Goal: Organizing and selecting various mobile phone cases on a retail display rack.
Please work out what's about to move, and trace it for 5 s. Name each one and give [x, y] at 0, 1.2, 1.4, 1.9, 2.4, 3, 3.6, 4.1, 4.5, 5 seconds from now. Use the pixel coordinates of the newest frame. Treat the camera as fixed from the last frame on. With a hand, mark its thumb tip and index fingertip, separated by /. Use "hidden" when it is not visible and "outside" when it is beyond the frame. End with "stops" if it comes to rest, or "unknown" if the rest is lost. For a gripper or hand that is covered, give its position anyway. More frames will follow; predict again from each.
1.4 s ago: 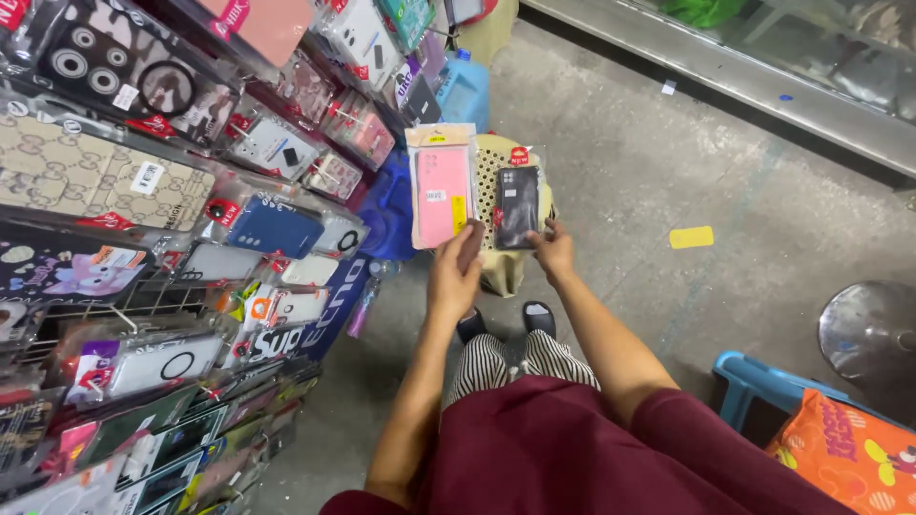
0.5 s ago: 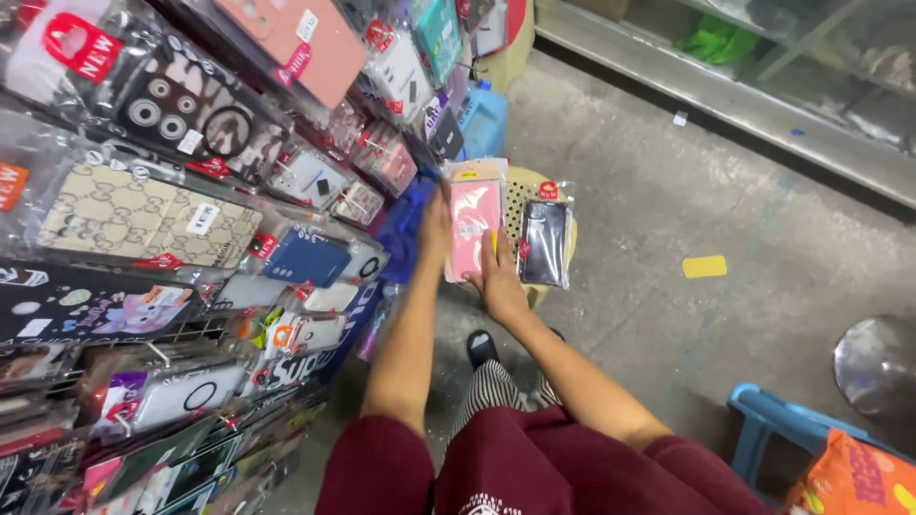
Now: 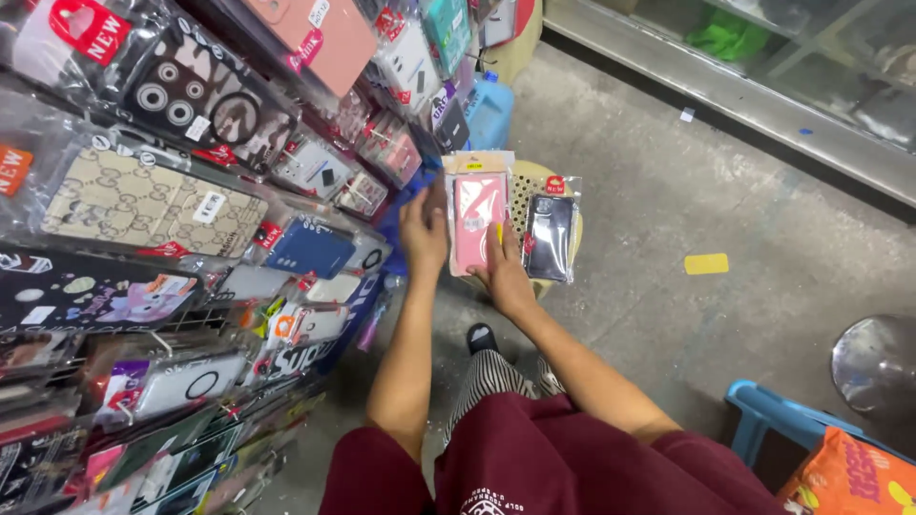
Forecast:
packaged pink phone case: [479, 216] [480, 210] [483, 221] [490, 207] [482, 187] [484, 224] [473, 201] [458, 211] [490, 216] [496, 215]
brown wiping cloth: [434, 200] [468, 264] [456, 264] [445, 274] [513, 217] [503, 174] [497, 230] [430, 243] [452, 226] [474, 194]
left hand: [443, 213]/[433, 193] [465, 246]/[463, 224] [445, 240]/[438, 223] [426, 247]/[419, 235] [514, 227]/[527, 203] [500, 193]/[513, 172] [493, 263]/[496, 222] [458, 251]/[424, 225] [475, 234]/[450, 209] [489, 207]/[489, 179]
right hand: [467, 268]/[492, 222] [477, 290]/[479, 227] [475, 295]/[477, 230] [523, 245]/[523, 216] [508, 251]/[515, 242] [506, 249]/[514, 242] [510, 243]/[512, 241] [469, 253]/[469, 242] [507, 254]/[519, 230] [506, 259]/[517, 235]

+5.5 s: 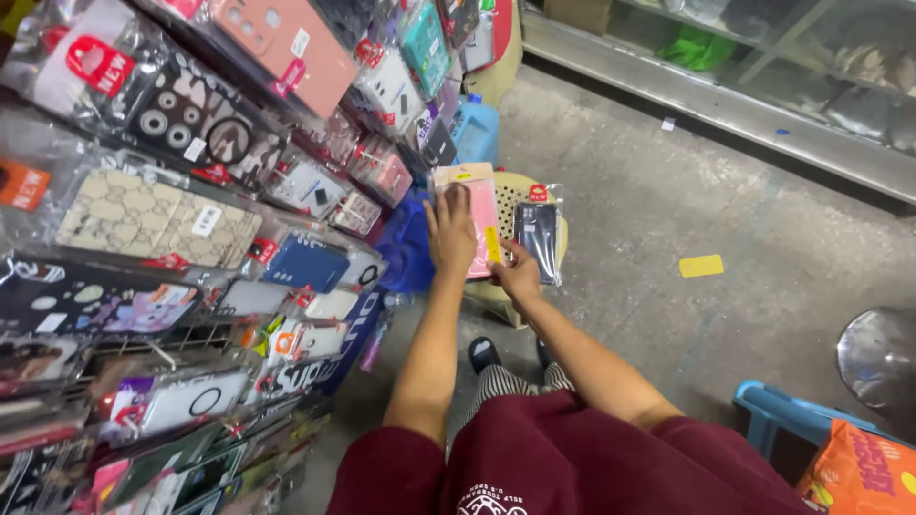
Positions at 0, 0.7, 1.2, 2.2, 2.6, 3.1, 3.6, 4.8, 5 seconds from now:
packaged pink phone case: [479, 222] [546, 237] [539, 238] stops
packaged red phone case: [476, 221] [476, 221] [476, 221] [469, 225] [459, 202] [459, 222] [457, 234] [459, 245] [431, 230]
brown wiping cloth: [457, 200] [516, 276] [473, 291] [460, 170] [478, 220] [459, 241] [436, 271] [461, 192] [463, 239]
left hand: [465, 218]/[460, 191] [529, 290]/[523, 259] [492, 289]/[477, 263] [470, 186]/[474, 167] [482, 238]/[487, 207] [464, 259]/[459, 229] [429, 258]/[424, 237] [464, 206]/[463, 182] [468, 247]/[458, 221]
right hand: [490, 263]/[501, 242] [557, 284]/[569, 265] [543, 283]/[563, 257] [471, 267]/[490, 236] [476, 261]/[489, 234] [469, 262]/[486, 226] [458, 274]/[492, 220] [489, 265]/[491, 253] [487, 262]/[487, 249]

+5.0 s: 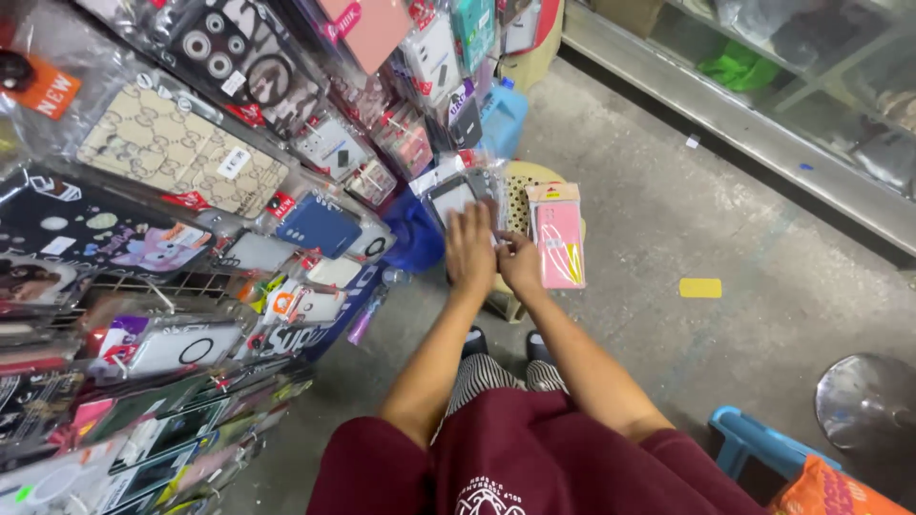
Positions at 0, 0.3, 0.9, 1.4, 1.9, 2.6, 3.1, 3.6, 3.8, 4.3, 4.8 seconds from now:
packaged red phone case: [457, 202] [480, 218] [469, 205] [466, 200] [486, 227] [482, 209] [492, 216] [555, 248] [550, 240] [556, 253] [556, 253]
brown wiping cloth: [484, 217] [474, 162] [502, 230] [436, 242] [498, 171] [461, 179] [475, 245] [529, 271] [506, 285] [434, 223] [482, 166]
left hand: [487, 226]/[482, 198] [480, 189]/[483, 161] [526, 254]/[506, 212] [461, 244]/[428, 218] [505, 183]/[509, 167] [473, 195]/[463, 169] [489, 257]/[467, 229] [541, 289]/[526, 260] [526, 300]/[511, 271] [446, 217]/[424, 196] [488, 185]/[492, 163]
right hand: [504, 244]/[505, 231] [503, 245]/[508, 235] [523, 229]/[508, 234] [476, 236]/[481, 219] [491, 248]/[501, 223] [491, 241]/[502, 221] [511, 239]/[516, 221] [566, 273]/[582, 251] [563, 274]/[580, 251] [473, 276]/[475, 236] [479, 274]/[473, 243]

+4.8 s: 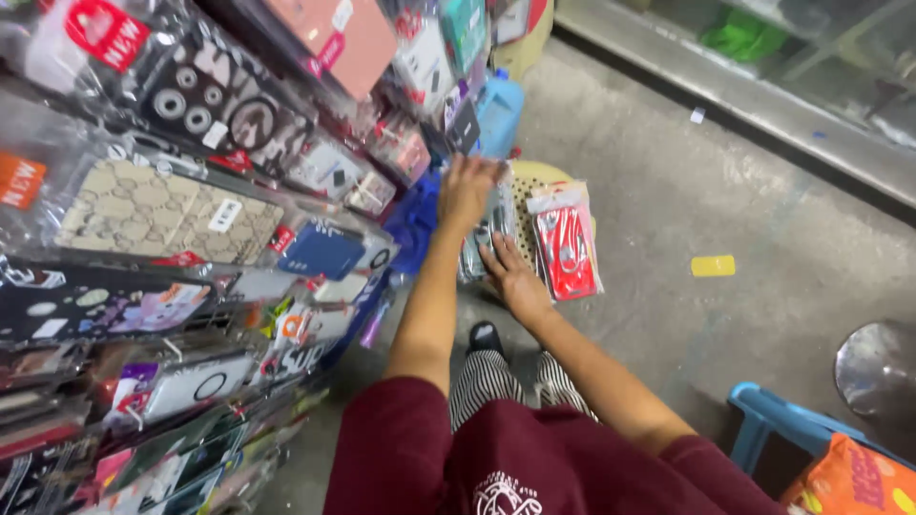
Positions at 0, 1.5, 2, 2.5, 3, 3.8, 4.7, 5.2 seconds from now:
packaged gray-green phone case: [490, 226] [524, 197] [482, 218] [480, 221] [458, 231] [472, 219] [478, 225] [527, 240]
brown wiping cloth: [484, 172] [451, 259] [513, 244] [501, 239] [477, 244] [511, 222] [480, 244] [517, 290]
left hand: [492, 191]/[494, 168] [443, 253]/[439, 233] [507, 254]/[512, 229] [501, 253]/[497, 224] [503, 256]/[471, 225] [515, 237]/[519, 215] [485, 260]/[476, 235] [532, 299]/[510, 274]
right hand: [490, 285]/[482, 253] [536, 247]/[555, 216] [516, 269]/[523, 251] [511, 269]/[519, 249] [521, 253]/[495, 253] [507, 274]/[513, 255] [506, 269]/[515, 252] [558, 282]/[565, 268]

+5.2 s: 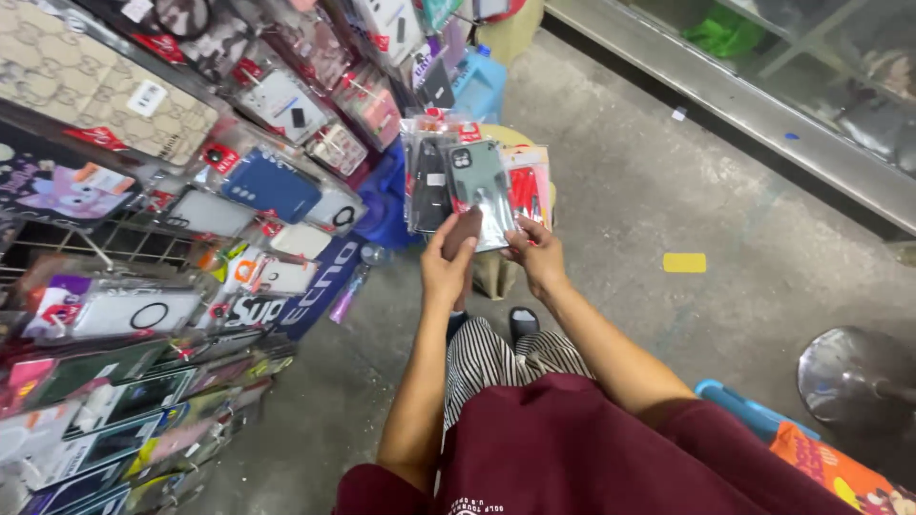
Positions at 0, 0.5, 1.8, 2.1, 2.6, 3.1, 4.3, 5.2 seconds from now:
packaged gray-green phone case: [479, 189] [519, 211] [518, 201] stops
black phone case with white sticker: [429, 180] [429, 180] [421, 165] [420, 164] [420, 169] [424, 157] [434, 164] [437, 160]
brown wiping cloth: [462, 233] [485, 254] [432, 130] [414, 130] [377, 144] [422, 198] [463, 142] [376, 168]
left hand: [477, 243]/[457, 217] [493, 252]/[478, 232] [434, 140]/[443, 134] [405, 139]/[417, 140] [386, 146]/[393, 135] [424, 175]/[426, 166] [461, 143]/[468, 135] [336, 140]/[383, 143]
right hand: [508, 234]/[519, 223] [541, 241]/[564, 224] [436, 222]/[451, 191] [440, 221]/[456, 192] [447, 225]/[462, 199] [444, 219]/[468, 187] [426, 222]/[468, 179] [468, 187]/[469, 170]

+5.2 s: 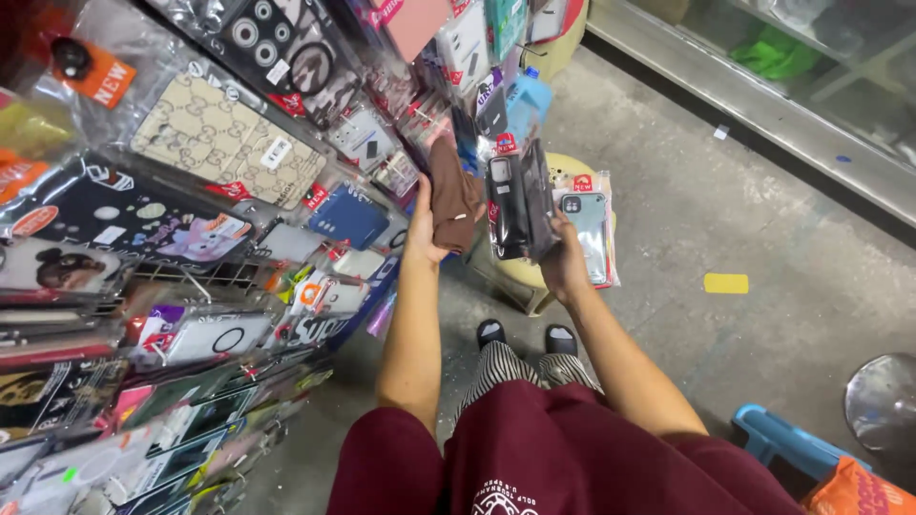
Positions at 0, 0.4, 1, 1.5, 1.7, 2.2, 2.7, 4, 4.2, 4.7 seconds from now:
black phone case with white sticker: [537, 200] [509, 183] [500, 194] [528, 198] [527, 223] [523, 224] [521, 223] [525, 224] [520, 219] [500, 207]
brown wiping cloth: [454, 197] [472, 218] [469, 219] [475, 204] [480, 215] [484, 229] [494, 170] [465, 171] [475, 205] [471, 236]
left hand: [418, 171]/[459, 172] [463, 206]/[456, 192] [462, 202]/[455, 191] [454, 197]/[447, 178] [458, 194]/[448, 171] [475, 196]/[464, 193] [500, 171]/[487, 155] [478, 183]/[491, 172] [472, 181]/[466, 172] [485, 212]/[463, 198]
right hand: [551, 220]/[546, 201] [536, 236]/[506, 219] [540, 231]/[502, 219] [575, 235]/[521, 219] [564, 250]/[522, 241] [563, 244]/[536, 244] [531, 245]/[537, 204] [533, 242]/[538, 204] [526, 243]/[547, 197] [509, 250]/[534, 220]

